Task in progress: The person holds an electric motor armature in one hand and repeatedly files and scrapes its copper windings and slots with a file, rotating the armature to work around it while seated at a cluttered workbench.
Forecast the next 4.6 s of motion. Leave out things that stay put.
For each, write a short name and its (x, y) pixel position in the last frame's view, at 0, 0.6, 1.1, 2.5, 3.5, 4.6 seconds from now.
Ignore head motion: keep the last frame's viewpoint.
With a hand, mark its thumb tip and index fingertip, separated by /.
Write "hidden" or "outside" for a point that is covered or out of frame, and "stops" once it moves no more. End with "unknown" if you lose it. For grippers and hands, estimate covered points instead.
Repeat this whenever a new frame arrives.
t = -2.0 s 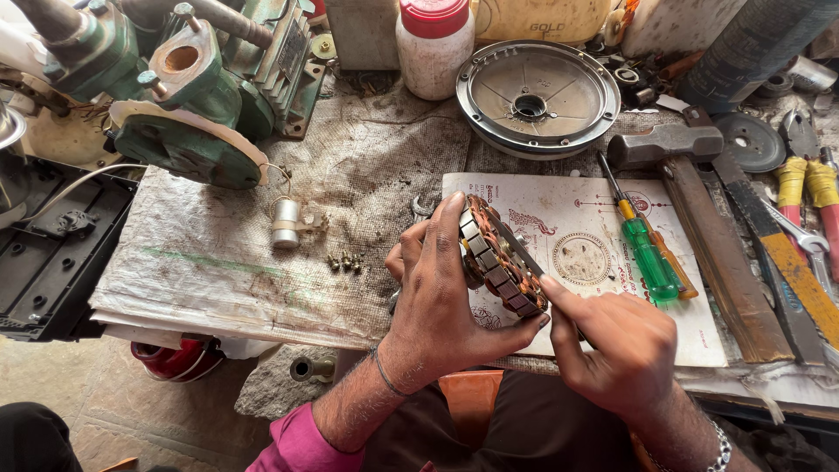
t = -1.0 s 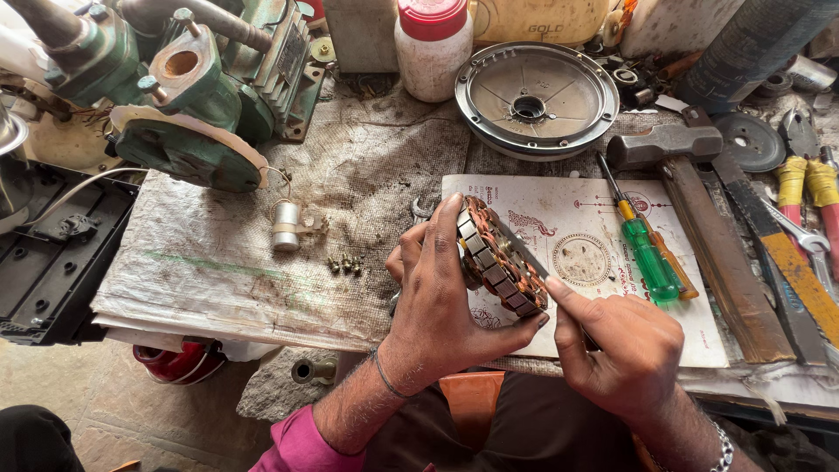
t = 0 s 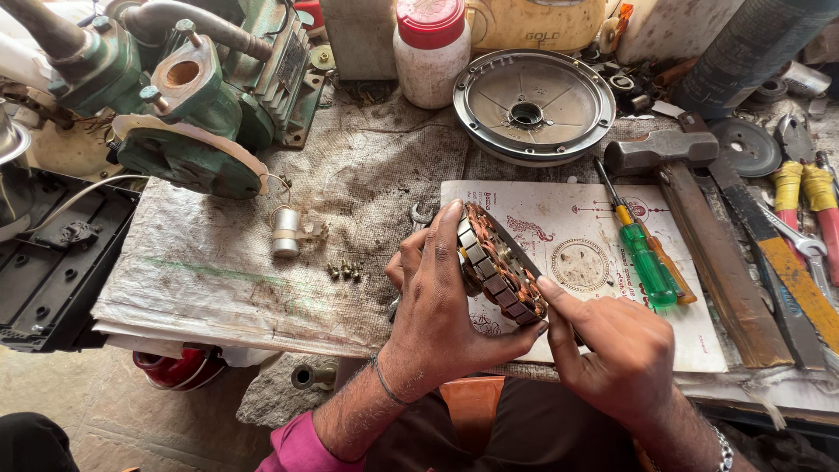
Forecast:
metal hand file: (524, 260) (526, 264) (530, 270) (534, 273) (536, 275) (543, 265)
right hand: (559, 311)/(548, 284) (565, 317)/(550, 283) (567, 322)/(553, 293) (573, 321)/(560, 292) (575, 322)/(562, 295) (579, 311)/(569, 285)

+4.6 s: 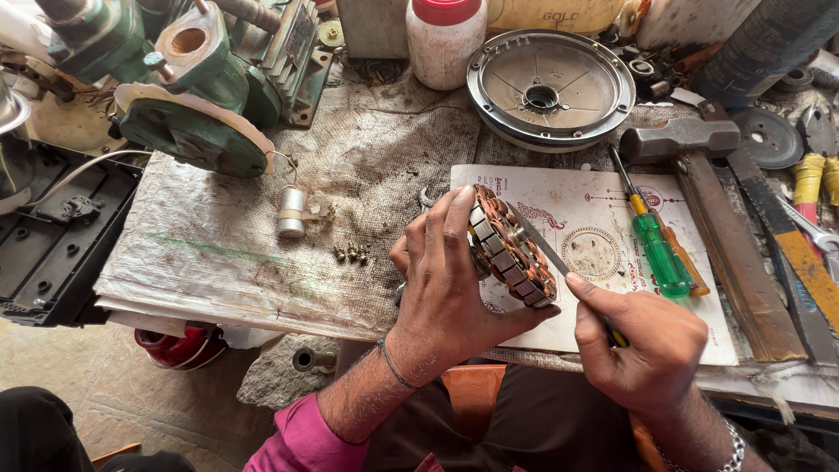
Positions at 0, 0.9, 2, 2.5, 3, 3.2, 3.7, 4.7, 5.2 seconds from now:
metal hand file: (551, 254) (548, 254) (544, 260) (537, 260) (541, 262) (539, 260) (550, 261) (534, 248) (552, 261)
left hand: (552, 315)/(465, 189) (544, 313)/(470, 191) (547, 326)/(448, 181) (544, 316)/(459, 190) (541, 316)/(453, 185) (542, 315)/(453, 183) (545, 317)/(454, 185) (542, 321)/(462, 185) (542, 320)/(461, 188)
right hand: (586, 302)/(576, 275) (583, 306)/(573, 275) (581, 307)/(569, 280) (575, 314)/(560, 284) (577, 310)/(566, 283) (576, 312)/(562, 284) (587, 305)/(575, 280) (571, 299)/(563, 272) (589, 302)/(580, 271)

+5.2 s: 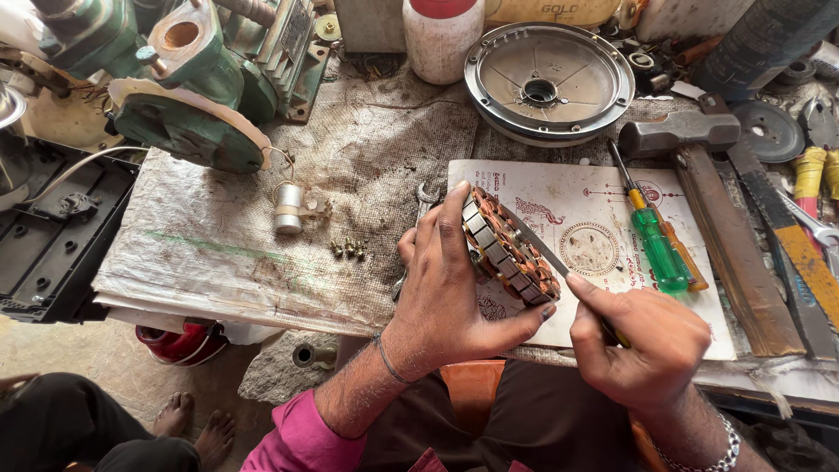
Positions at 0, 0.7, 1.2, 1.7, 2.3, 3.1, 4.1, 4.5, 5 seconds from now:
metal hand file: (551, 257) (539, 248) (552, 258) (534, 244) (543, 250) (532, 244) (561, 282) (541, 265) (555, 277)
left hand: (541, 316)/(459, 184) (540, 318)/(459, 183) (537, 318)/(455, 181) (541, 304)/(440, 178) (533, 306)/(457, 182) (548, 312)/(457, 183) (555, 314)/(479, 201) stops
right hand: (587, 298)/(578, 267) (576, 299)/(570, 271) (587, 301)/(577, 275) (571, 298)/(562, 269) (583, 297)/(569, 272) (567, 309)/(557, 273) (592, 336)/(584, 307) (572, 330)/(561, 295) (583, 323)/(573, 291)

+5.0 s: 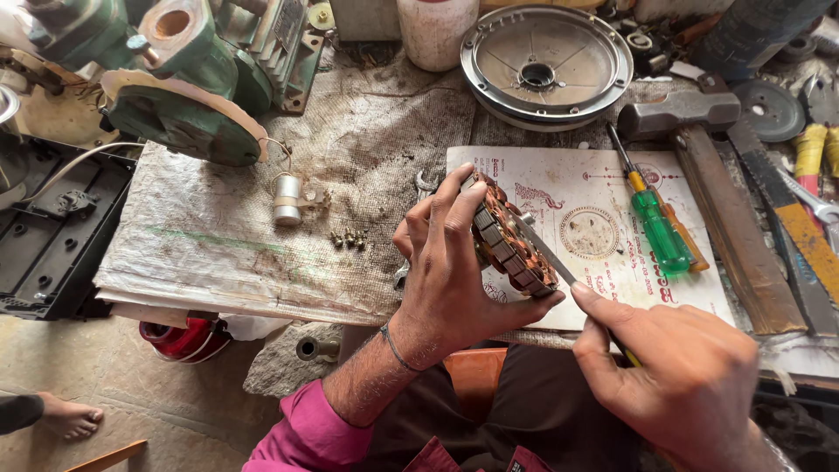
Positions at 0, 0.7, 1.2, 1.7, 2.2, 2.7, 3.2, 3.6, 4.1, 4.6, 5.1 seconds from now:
metal hand file: (556, 262) (542, 244) (550, 250) (535, 234) (547, 245) (541, 224) (549, 231) (539, 231) (541, 232) (531, 228) (543, 240)
left hand: (555, 296)/(479, 184) (549, 294)/(464, 168) (548, 296)/(470, 177) (545, 296)/(467, 171) (555, 300)/(469, 173) (548, 299)/(463, 168) (550, 297)/(458, 168) (548, 295)/(458, 165) (545, 286)/(459, 166) (542, 289)/(467, 172) (542, 297)/(466, 169)
right hand: (585, 307)/(574, 276) (574, 304)/(567, 270) (580, 302)/(573, 269) (570, 303)/(560, 263) (579, 298)/(571, 265) (568, 280)/(561, 243) (589, 276)/(575, 248) (574, 274)/(563, 250) (576, 276)/(562, 251) (570, 280)/(556, 249) (581, 283)/(569, 256)

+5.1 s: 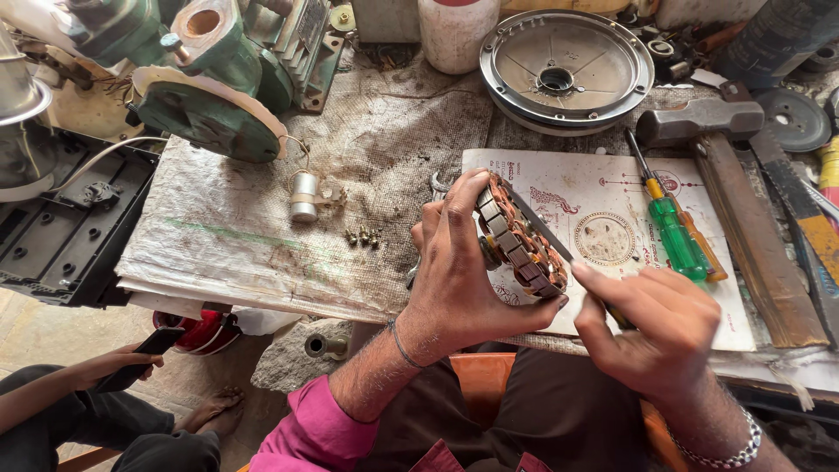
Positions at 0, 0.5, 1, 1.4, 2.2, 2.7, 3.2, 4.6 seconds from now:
metal hand file: (556, 245) (556, 240) (559, 241) (548, 232) (578, 235) (553, 246) (550, 243) (552, 237)
right hand: (594, 290)/(582, 263) (591, 284)/(582, 262) (593, 277)/(587, 258) (577, 283)/(572, 259) (608, 278)/(608, 259) (591, 290)/(581, 269) (586, 282)/(578, 263) (582, 279)/(578, 258)

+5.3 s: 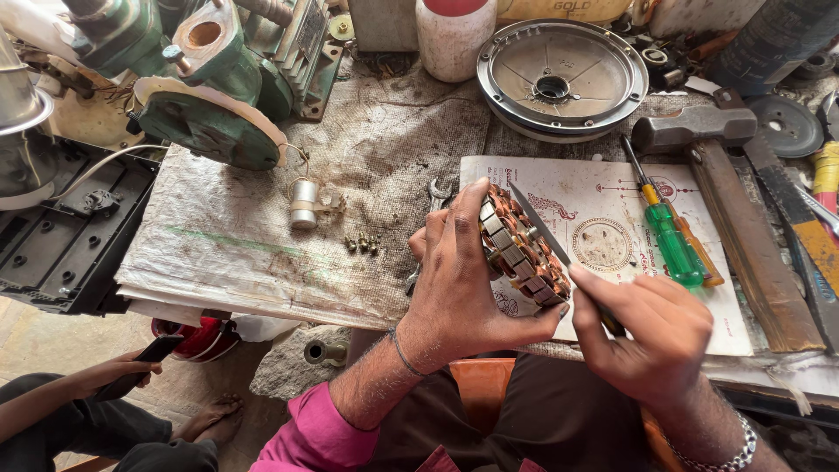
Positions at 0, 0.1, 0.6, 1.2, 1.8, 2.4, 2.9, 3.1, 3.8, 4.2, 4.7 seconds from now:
metal hand file: (554, 246) (560, 252) (552, 245) (552, 244) (552, 242) (552, 242) (561, 254) (552, 242) (562, 251) (564, 244) (581, 259)
right hand: (584, 288)/(582, 269) (589, 288)/(587, 269) (585, 291)/(577, 264) (587, 288)/(578, 264) (585, 288)/(580, 267) (581, 288)/(579, 266) (592, 292)/(587, 274) (585, 286)/(580, 267) (593, 289)/(589, 268) (596, 284)/(591, 268) (618, 289)/(617, 266)

